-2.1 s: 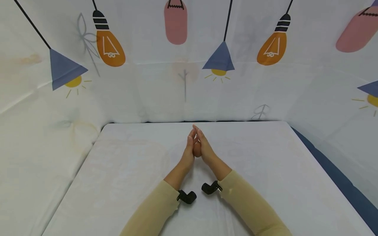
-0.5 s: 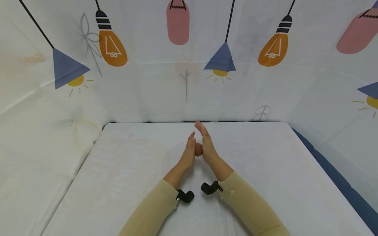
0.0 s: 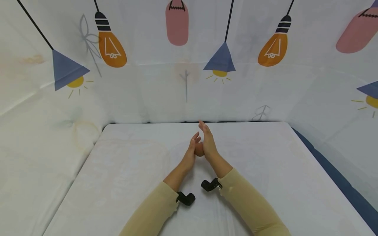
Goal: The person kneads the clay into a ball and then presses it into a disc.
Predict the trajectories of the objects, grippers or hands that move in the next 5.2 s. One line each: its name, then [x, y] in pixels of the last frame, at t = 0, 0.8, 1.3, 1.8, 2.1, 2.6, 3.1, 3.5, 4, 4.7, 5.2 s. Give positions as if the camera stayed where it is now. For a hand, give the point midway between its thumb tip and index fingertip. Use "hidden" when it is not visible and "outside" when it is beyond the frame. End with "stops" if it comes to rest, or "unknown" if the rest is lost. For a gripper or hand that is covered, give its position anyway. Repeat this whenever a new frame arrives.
left hand: [196, 135] [188, 131] [191, 133] [197, 137] [194, 133] [185, 128] [192, 132] [196, 135] [191, 133] [192, 134] [196, 137]
right hand: [203, 123] [192, 131] [201, 125] [206, 122] [199, 127] [193, 132] [199, 128] [202, 125] [197, 126] [203, 126] [205, 123]

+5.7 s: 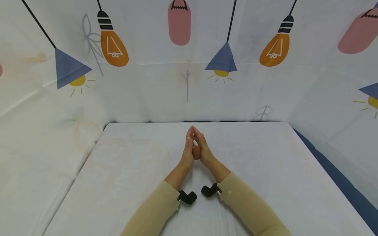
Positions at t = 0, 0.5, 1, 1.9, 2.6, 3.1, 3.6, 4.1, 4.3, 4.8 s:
left hand: [190, 132] [186, 131] [195, 136] [188, 131] [190, 132] [199, 137] [198, 135] [191, 131] [192, 132] [200, 136]
right hand: [197, 130] [196, 131] [202, 125] [191, 131] [198, 128] [205, 124] [203, 128] [200, 130] [202, 128] [208, 125]

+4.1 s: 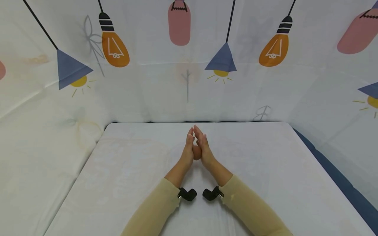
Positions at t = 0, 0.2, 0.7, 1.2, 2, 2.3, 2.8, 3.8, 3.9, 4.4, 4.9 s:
left hand: [192, 131] [192, 132] [200, 136] [194, 132] [190, 133] [195, 137] [199, 138] [190, 132] [191, 133] [201, 137] [196, 134]
right hand: [200, 129] [202, 127] [208, 125] [200, 129] [199, 130] [204, 126] [204, 125] [197, 132] [199, 130] [210, 124] [202, 128]

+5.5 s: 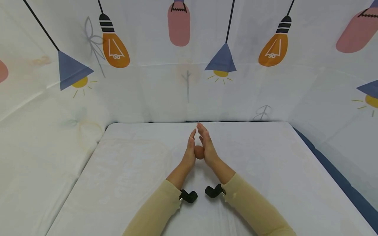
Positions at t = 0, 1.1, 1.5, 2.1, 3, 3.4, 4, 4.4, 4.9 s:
left hand: [193, 133] [192, 131] [193, 133] [196, 134] [194, 134] [200, 137] [191, 132] [192, 132] [199, 137]

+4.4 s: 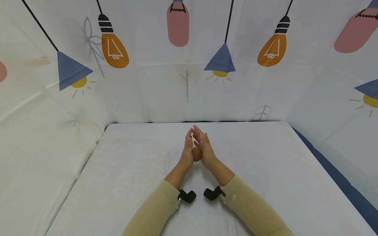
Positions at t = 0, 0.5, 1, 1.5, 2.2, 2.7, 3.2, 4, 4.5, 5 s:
left hand: [191, 132] [198, 137] [196, 135] [191, 131] [197, 135] [196, 135] [192, 132] [196, 137] [192, 132] [185, 132]
right hand: [200, 129] [207, 125] [203, 129] [198, 131] [207, 125] [203, 128] [198, 131] [200, 126] [193, 133] [193, 131]

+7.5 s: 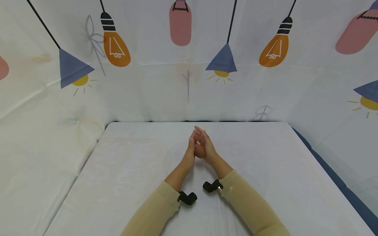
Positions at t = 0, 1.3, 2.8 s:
brown clay ball: [200, 151] [199, 154] [218, 144]
left hand: [194, 133] [193, 136] [176, 133]
right hand: [200, 129] [197, 131] [216, 124]

